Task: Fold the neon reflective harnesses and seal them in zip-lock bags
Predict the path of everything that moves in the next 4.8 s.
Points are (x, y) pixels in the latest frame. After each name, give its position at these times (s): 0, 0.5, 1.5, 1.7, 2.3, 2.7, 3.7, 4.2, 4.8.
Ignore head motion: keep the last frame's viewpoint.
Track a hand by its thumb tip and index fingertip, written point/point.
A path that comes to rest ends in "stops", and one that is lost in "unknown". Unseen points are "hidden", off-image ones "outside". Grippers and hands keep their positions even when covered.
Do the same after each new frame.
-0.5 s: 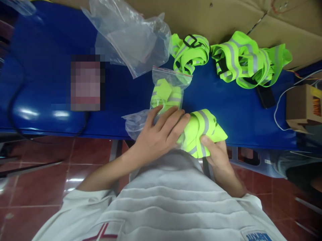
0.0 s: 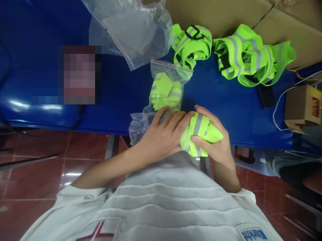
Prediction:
neon reflective harness: (200, 133) (200, 131) (198, 122) (196, 126) (192, 124) (189, 123) (192, 125) (186, 131) (193, 124)
clear zip-lock bag: (146, 128) (145, 125) (148, 121) (149, 121) (149, 119) (149, 121) (148, 121) (148, 128) (159, 117)
left hand: (186, 138)/(191, 113) (186, 127)/(194, 109) (192, 135)/(191, 101) (186, 133)/(191, 107) (181, 126)/(191, 104) (188, 132)/(190, 103) (177, 127)/(195, 113) (179, 127)/(187, 108) (181, 118)/(206, 106)
right hand: (190, 139)/(200, 111) (194, 130)/(201, 112) (198, 116)/(200, 105) (196, 118)/(196, 115) (189, 122)/(189, 111) (191, 116)/(189, 113) (187, 121)/(191, 113) (187, 132)/(181, 127) (190, 123)/(190, 117)

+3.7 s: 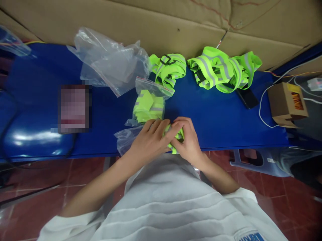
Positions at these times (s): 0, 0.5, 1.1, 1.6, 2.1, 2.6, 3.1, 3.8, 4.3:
neon reflective harness: (175, 137) (170, 144) (177, 137) (140, 135) (151, 130) (141, 129) (164, 157) (182, 154) (184, 143)
clear zip-lock bag: (135, 139) (133, 147) (141, 135) (139, 134) (151, 130) (140, 128) (168, 155) (182, 155) (185, 141)
left hand: (166, 140)/(178, 126) (166, 140)/(167, 123) (165, 132)/(184, 119) (174, 132)/(194, 120) (188, 138)/(205, 120) (190, 149)/(212, 137) (171, 144)/(182, 130) (167, 154)/(165, 156) (164, 139)/(172, 135)
right hand: (171, 134)/(172, 127) (171, 145)/(165, 141) (174, 136)/(173, 130) (176, 148)/(167, 150) (186, 140)/(178, 138) (166, 174)/(158, 152) (180, 155)/(172, 156) (203, 163)/(191, 155) (209, 144)/(199, 138)

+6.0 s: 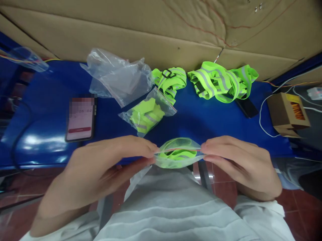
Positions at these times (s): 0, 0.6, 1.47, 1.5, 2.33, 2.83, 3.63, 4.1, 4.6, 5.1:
neon reflective harness: (176, 154) (173, 150) (179, 146) (179, 146) (178, 148) (175, 150) (170, 146) (164, 151) outside (94, 71)
clear zip-lock bag: (177, 154) (174, 149) (179, 145) (179, 145) (179, 145) (177, 146) (170, 144) (163, 150) outside (94, 64)
clear zip-lock bag: hidden hidden hidden hidden hidden hidden hidden (106, 82) (118, 80) (185, 62)
left hand: (151, 160)/(156, 157) (145, 146)/(151, 141) (164, 149)/(165, 140) (166, 150)/(166, 141) (172, 140)/(176, 140) (174, 141)/(176, 140) (154, 143)/(156, 141) (164, 168)/(151, 129) outside (104, 77)/(72, 57)
right hand: (208, 161)/(200, 156) (203, 153)/(199, 152) (197, 145)/(198, 143) (197, 145)/(198, 144) (185, 145)/(184, 143) (179, 145)/(179, 143) (192, 140)/(193, 140) (191, 161)/(187, 158) (109, 105)/(122, 96) (208, 81)/(206, 80)

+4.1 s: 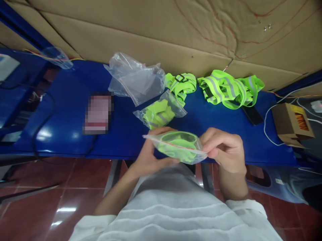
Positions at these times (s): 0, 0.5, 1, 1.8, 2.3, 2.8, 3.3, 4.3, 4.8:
neon reflective harness: (178, 147) (46, 124) (118, 72) (127, 80) stops
clear zip-lock bag: (177, 147) (38, 117) (119, 66) (128, 78) stops
clear zip-lock bag: (141, 83) (137, 82) (205, 70) (161, 90) (157, 81) stops
neon reflective harness: (181, 86) (181, 86) (181, 86) (181, 86) (178, 87) (194, 84) (195, 135) (172, 143) (176, 153)
left hand: (176, 164)/(166, 127) (18, 130)/(32, 125) (125, 78)/(100, 59) (130, 87)/(119, 69) (122, 93)/(114, 77) (169, 121)/(174, 112) (180, 121)/(178, 107) (184, 142)/(177, 129) (190, 149)/(192, 143)
right hand: (207, 156)/(203, 153) (125, 103)/(137, 96) (223, 87)/(221, 87) (180, 112)/(174, 106) (178, 96)/(179, 79) (210, 80)/(205, 66) (205, 136)/(208, 131) (189, 150)/(188, 142) (213, 143)/(211, 138)

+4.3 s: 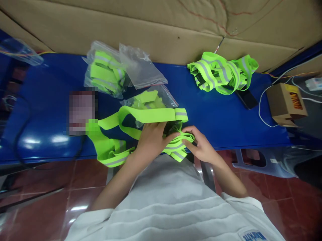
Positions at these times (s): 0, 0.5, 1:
neon reflective harness: (166, 135) (169, 145) (184, 155)
left hand: (178, 133)/(170, 121) (182, 139)/(185, 133) (184, 155)/(189, 139)
right hand: (184, 140)/(182, 133) (206, 131)/(204, 126) (193, 150)/(187, 136)

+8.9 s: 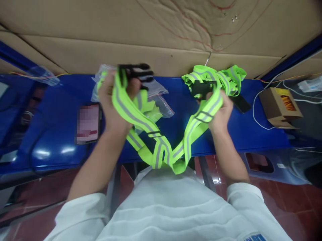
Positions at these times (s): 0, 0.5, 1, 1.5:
neon reflective harness: (164, 137) (167, 135) (160, 120) (173, 127)
left hand: (148, 85)/(143, 77) (165, 102)/(161, 101) (157, 99)/(159, 87) (163, 117)/(156, 68)
right hand: (209, 96)/(206, 97) (190, 103)/(187, 103) (193, 104)/(185, 90) (202, 109)/(192, 110)

